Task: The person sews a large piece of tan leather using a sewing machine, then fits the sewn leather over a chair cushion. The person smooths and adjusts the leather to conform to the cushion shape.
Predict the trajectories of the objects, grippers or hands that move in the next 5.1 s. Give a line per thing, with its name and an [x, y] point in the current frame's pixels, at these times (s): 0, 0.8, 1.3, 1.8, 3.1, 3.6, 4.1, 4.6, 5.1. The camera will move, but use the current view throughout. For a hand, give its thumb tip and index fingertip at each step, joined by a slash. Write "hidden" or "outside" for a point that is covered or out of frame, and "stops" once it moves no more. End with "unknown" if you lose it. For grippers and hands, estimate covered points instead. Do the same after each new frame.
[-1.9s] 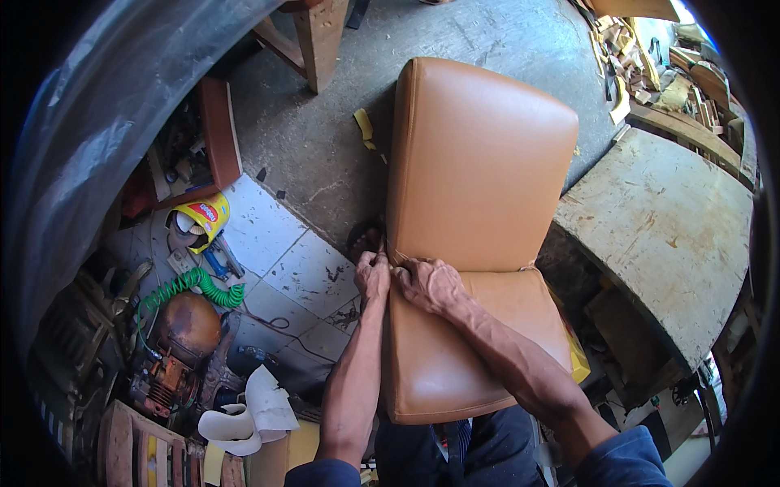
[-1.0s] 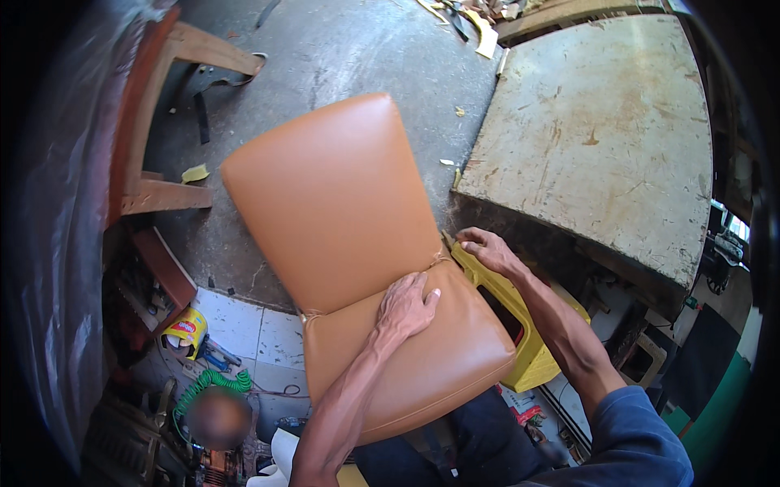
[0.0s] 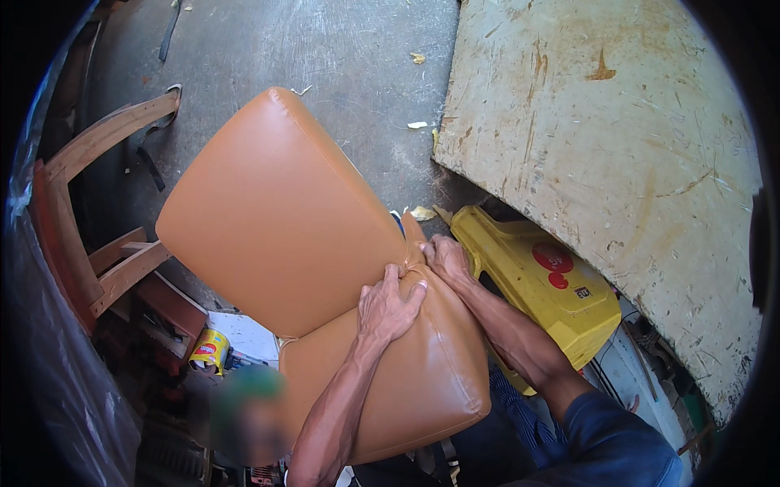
tan upholstered chair: [331, 280] [326, 289] [328, 280] [330, 288] [325, 290] [339, 273] [335, 289] [228, 301] [220, 284]
sewn tan leather cover: [388, 365] [390, 361] [381, 352] [385, 359] [382, 365] [398, 359] [386, 362] [239, 360] [212, 364]
left hand: [422, 285]/[400, 274] [465, 366]/[442, 326] [439, 308]/[408, 278] [404, 286]/[388, 262] [291, 332]/[322, 320] [308, 297]/[315, 296] [303, 371]/[329, 356] [170, 386]/[174, 360] [269, 373]/[267, 347]
right hand: [419, 246]/[431, 245] [492, 345]/[477, 354] [470, 318]/[454, 322] [469, 270]/[464, 274] [305, 346]/[309, 328] [310, 338]/[314, 317] [481, 334]/[498, 315] [329, 392]/[335, 368] [303, 317]/[295, 295]

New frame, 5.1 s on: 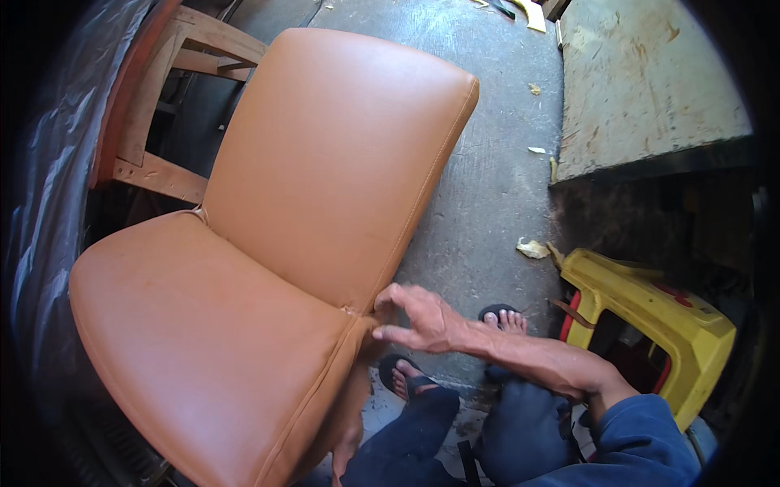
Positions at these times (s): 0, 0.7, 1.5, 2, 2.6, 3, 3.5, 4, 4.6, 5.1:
tan upholstered chair: [283, 250] [291, 246] [278, 243] [281, 243] [283, 240] [281, 244] [277, 244] [277, 246] [273, 238] [267, 238]
sewn tan leather cover: [219, 347] [246, 357] [229, 353] [238, 357] [233, 355] [232, 354] [223, 354] [220, 343] [220, 317] [219, 321]
left hand: [296, 398]/[307, 366] [393, 406]/[377, 377] [345, 400]/[330, 376] [378, 399]/[346, 362] [375, 378]/[367, 359] [399, 397]/[384, 376] [349, 373]/[332, 370] [334, 359]/[323, 354] [340, 338]/[334, 332] [237, 477]/[223, 421]
right hand: [380, 332]/[378, 301] [381, 333]/[373, 321] [356, 354]/[335, 315] [348, 314]/[346, 326] [366, 319]/[352, 304] [372, 329]/[365, 330] [368, 332]/[367, 322] [371, 315]/[374, 310] [379, 299]/[386, 294] [380, 291]/[384, 286]

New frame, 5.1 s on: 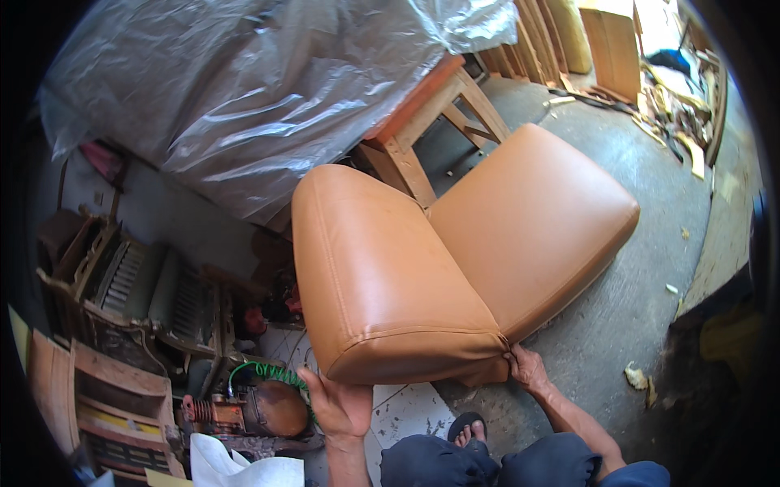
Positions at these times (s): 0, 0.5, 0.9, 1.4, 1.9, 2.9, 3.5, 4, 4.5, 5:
tan upholstered chair: [461, 256] [462, 255] [462, 259] [464, 259] [457, 264] [479, 264] stops
sewn tan leather cover: [390, 282] [399, 278] [398, 279] [384, 296] [377, 293] [412, 290] [428, 279] [404, 287] [404, 288] [417, 276]
left hand: [302, 370]/[337, 335] [319, 338]/[357, 320] [321, 368]/[345, 334] [304, 365]/[313, 332] [474, 390]/[481, 350] [479, 356]/[483, 343] [511, 264]/[498, 262] [468, 326]/[476, 306] [456, 380]/[472, 369] [446, 354]/[470, 333]
right hand: [505, 355]/[510, 353] [512, 350]/[517, 348] [515, 354]/[518, 350] [504, 356]/[506, 353] [518, 344]/[517, 340] [519, 353]/[512, 349] [479, 319]/[482, 322] [480, 330]/[483, 331] [477, 304]/[476, 300] [482, 306]/[477, 294]

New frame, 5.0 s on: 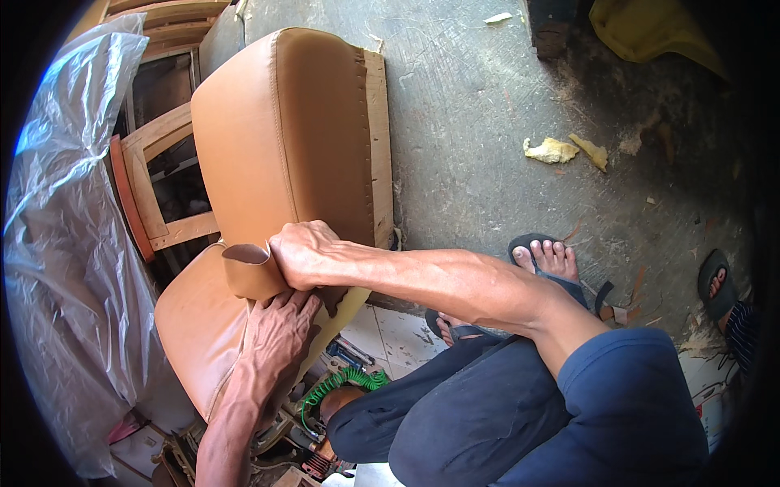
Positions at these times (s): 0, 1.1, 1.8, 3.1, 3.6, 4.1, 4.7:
sewn tan leather cover: [225, 326] [219, 318] [215, 321] [228, 328] [245, 332] [247, 330] [252, 325]
left hand: [313, 331]/[314, 296] [300, 344]/[296, 309] [301, 345]/[295, 310] [291, 319]/[291, 299] [361, 337]/[360, 323] [362, 333]/[359, 319] [363, 333]/[360, 309]
right hand: [295, 272]/[288, 264] [299, 282]/[305, 279] [304, 288]/[295, 289] [332, 305]/[334, 304] [334, 279]/[342, 255] [351, 298]/[347, 278] [365, 277]/[368, 269]

